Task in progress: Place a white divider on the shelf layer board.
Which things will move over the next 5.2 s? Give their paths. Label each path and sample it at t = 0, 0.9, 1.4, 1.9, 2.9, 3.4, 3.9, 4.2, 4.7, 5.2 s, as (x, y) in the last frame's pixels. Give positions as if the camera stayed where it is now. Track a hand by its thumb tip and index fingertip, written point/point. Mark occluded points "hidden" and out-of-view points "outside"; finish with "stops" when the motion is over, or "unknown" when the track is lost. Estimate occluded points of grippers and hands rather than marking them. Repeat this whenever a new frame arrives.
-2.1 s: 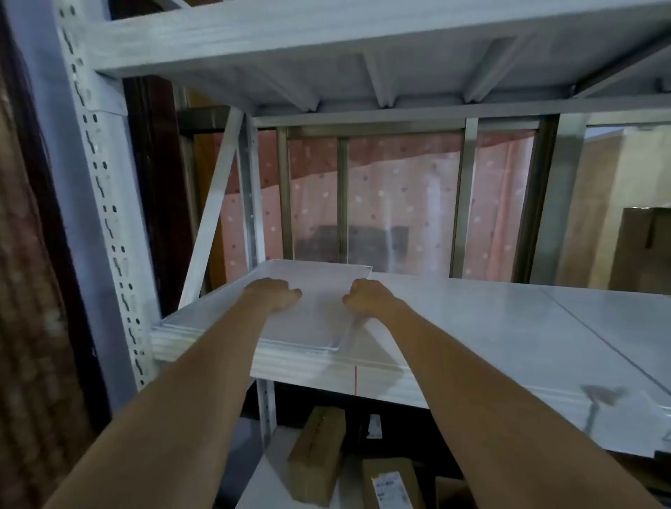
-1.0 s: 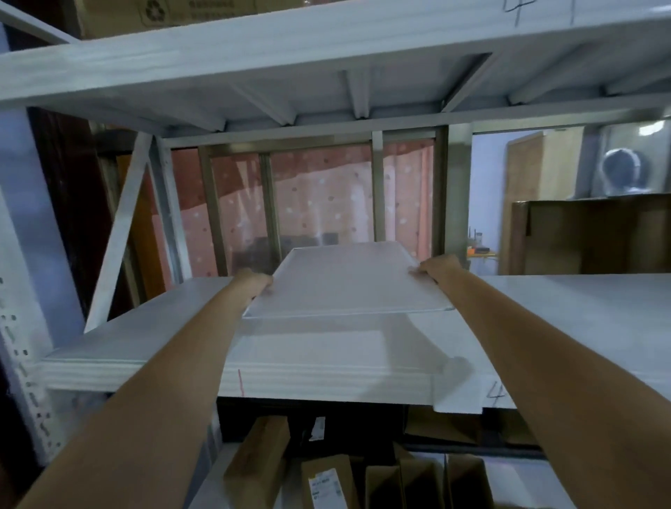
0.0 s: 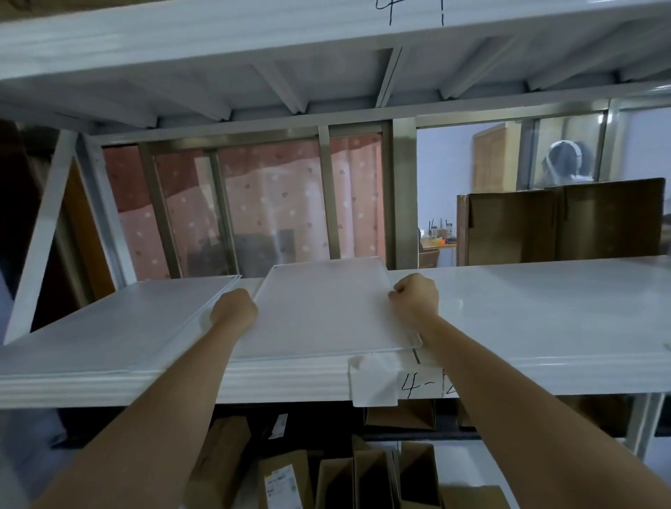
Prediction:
white translucent divider panel: (325, 303) (314, 311) (316, 310) (313, 310) (308, 316) stops
white translucent divider panel: (128, 320) (128, 320) (128, 320) (128, 320) (93, 328) (108, 327) (163, 305) (251, 285) (464, 288) (526, 270)
left hand: (245, 304)/(242, 306) (238, 306)/(242, 301) (241, 304)/(246, 298) (239, 306)/(244, 298) (17, 343)/(12, 345) (24, 342)/(24, 335) (90, 318)/(89, 328) (182, 286)/(178, 295) (360, 285)/(347, 296) (416, 274)/(394, 280)
right hand: (395, 295)/(395, 296) (395, 305)/(391, 312) (394, 306)/(390, 311) (390, 308)/(391, 313) (172, 319)/(179, 317) (184, 318)/(184, 320) (257, 297)/(260, 293) (344, 284)/(346, 281) (553, 288)/(551, 290) (627, 272)/(603, 263)

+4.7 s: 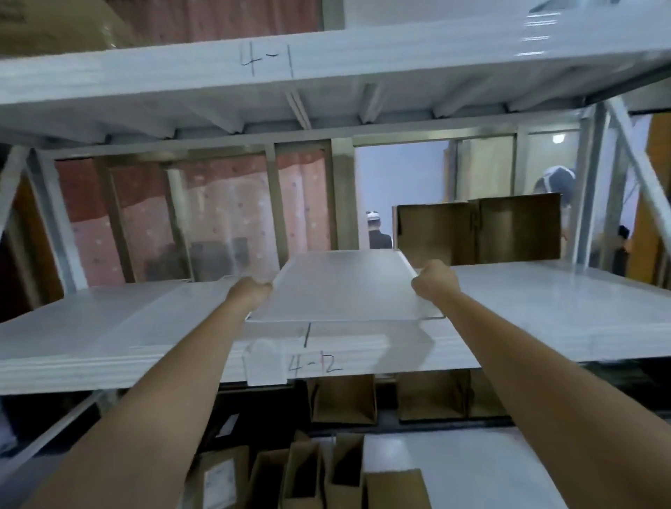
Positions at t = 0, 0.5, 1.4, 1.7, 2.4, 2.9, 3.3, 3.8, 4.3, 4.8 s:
white translucent divider panel: (344, 283) (387, 271) (391, 294) (387, 297) (387, 299) (386, 297) (393, 299) (397, 304) (396, 300) (402, 285)
left hand: (270, 284)/(262, 294) (320, 274)/(306, 280) (344, 289)/(335, 292) (342, 289)/(336, 291) (339, 297)/(333, 297) (339, 297)/(335, 298) (340, 297)/(338, 297) (346, 297)/(345, 296) (343, 296)/(342, 294) (272, 286)/(265, 278)
right hand: (422, 283)/(421, 285) (480, 270)/(470, 263) (484, 288)/(472, 281) (480, 290)/(471, 293) (478, 295)/(478, 304) (479, 306)/(479, 306) (481, 299)/(476, 291) (492, 295)/(493, 301) (494, 294)/(495, 299) (365, 290)/(366, 281)

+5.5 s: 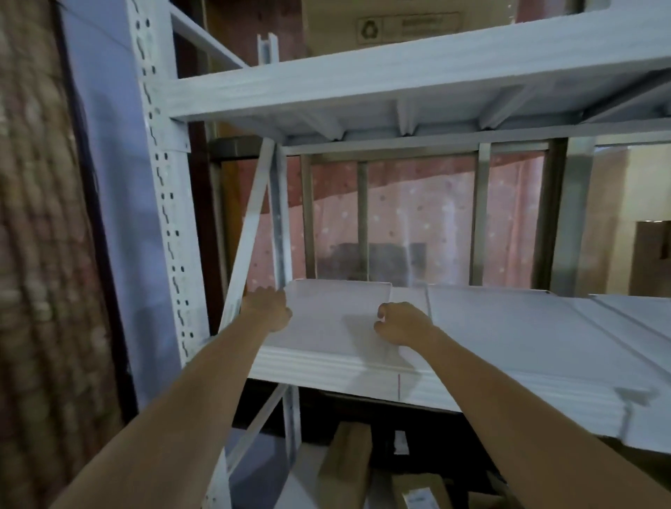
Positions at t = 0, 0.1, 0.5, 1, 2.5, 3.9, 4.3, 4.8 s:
white translucent divider panel: (327, 318) (327, 318) (330, 317) (341, 305) (664, 308) outside outside outside
left hand: (288, 305)/(278, 295) (265, 313)/(256, 304) (256, 329)/(253, 321) (267, 299)/(270, 300) (670, 301)/(644, 300) outside outside outside
right hand: (379, 321)/(381, 316) (374, 320)/(378, 316) (384, 319)/(385, 323) (406, 310)/(407, 310) outside outside outside outside

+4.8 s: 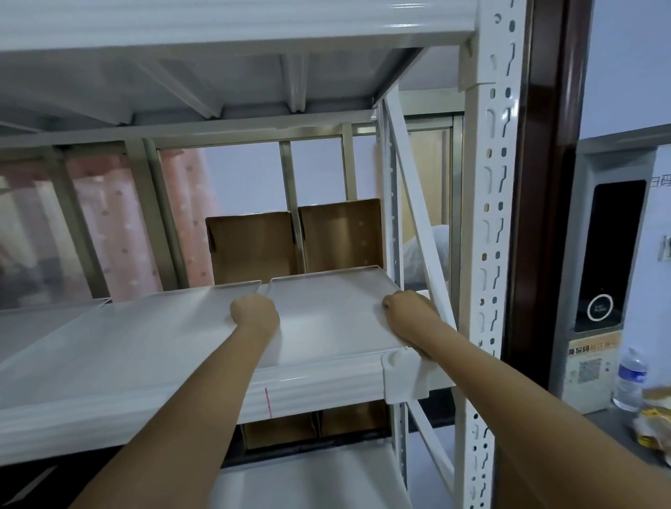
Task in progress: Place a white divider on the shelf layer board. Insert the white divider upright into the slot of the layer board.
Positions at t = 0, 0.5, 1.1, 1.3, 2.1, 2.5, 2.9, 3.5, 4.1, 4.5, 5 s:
white translucent divider panel: (31, 331) (31, 331) (31, 331) (31, 331) (31, 331) (31, 331) (31, 331) (31, 331) (18, 351) (9, 350) (1, 334)
white translucent divider panel: (330, 313) (334, 312) (332, 312) (331, 312) (308, 304) stops
left hand: (259, 306)/(257, 308) (257, 309)/(259, 310) (256, 309)/(257, 309) (257, 313)/(257, 314) (61, 337)/(69, 331) outside outside outside outside outside outside
right hand: (394, 303)/(389, 304) (397, 302)/(393, 304) (405, 307)/(402, 310) (405, 309)/(405, 310) (269, 310)/(273, 319) (63, 346)/(82, 345) outside outside outside outside outside

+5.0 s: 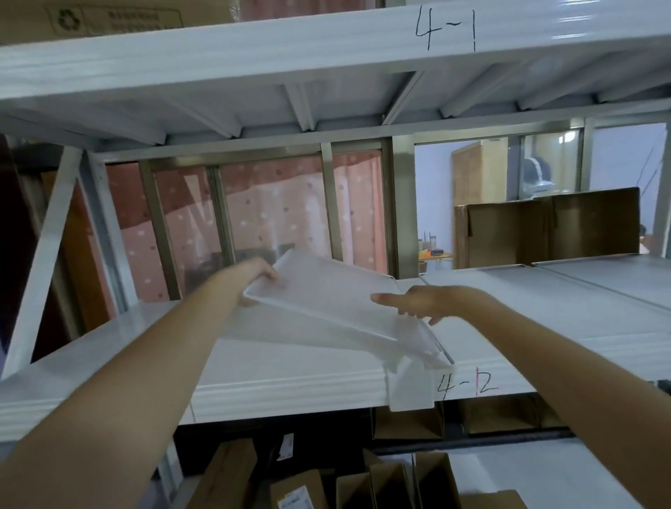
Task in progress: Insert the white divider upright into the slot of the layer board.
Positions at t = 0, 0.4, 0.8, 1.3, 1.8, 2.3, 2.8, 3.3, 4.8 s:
white translucent divider panel: (341, 299) (354, 257) (371, 247) (392, 231) (398, 229) (409, 233) (390, 230) stops
left hand: (272, 281)/(280, 291) (294, 200)/(311, 209) (390, 271)/(381, 271) (406, 259)/(401, 264) (402, 253)/(397, 261) (414, 259)/(406, 276) (418, 256)/(412, 275) (410, 256)/(404, 271) (405, 275)/(401, 282)
right hand: (368, 295)/(393, 308) (398, 310)/(396, 308) (369, 298)/(379, 300) (384, 300)/(390, 305) (383, 295)/(394, 307) (402, 307)/(402, 311) (404, 304)/(400, 311) (396, 295)/(396, 307) (381, 311)/(391, 323)

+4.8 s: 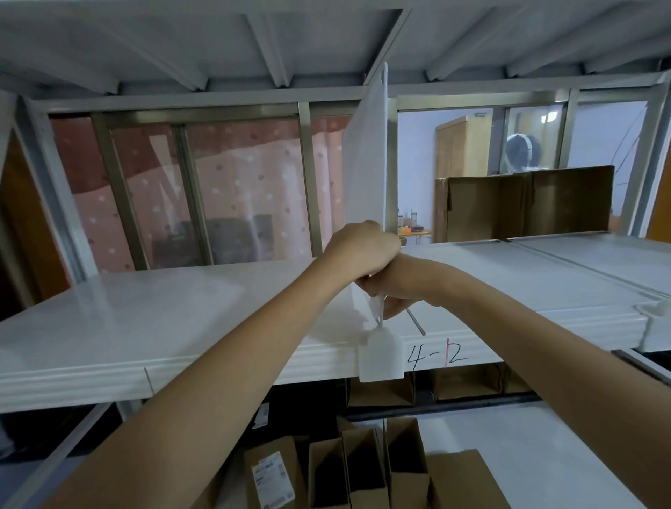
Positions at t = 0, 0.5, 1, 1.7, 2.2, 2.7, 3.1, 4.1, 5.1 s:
white translucent divider panel: (366, 197) (366, 193) (365, 195) (366, 197) (366, 209) (367, 202) (362, 226) (365, 221) (372, 218)
left hand: (381, 245)/(377, 252) (381, 252)/(375, 259) (379, 251)/(373, 258) (380, 255)/(376, 260) (378, 271)/(371, 271) (399, 276)/(384, 297) (338, 280)/(343, 283) (363, 271)/(374, 284) (383, 104)/(402, 85)

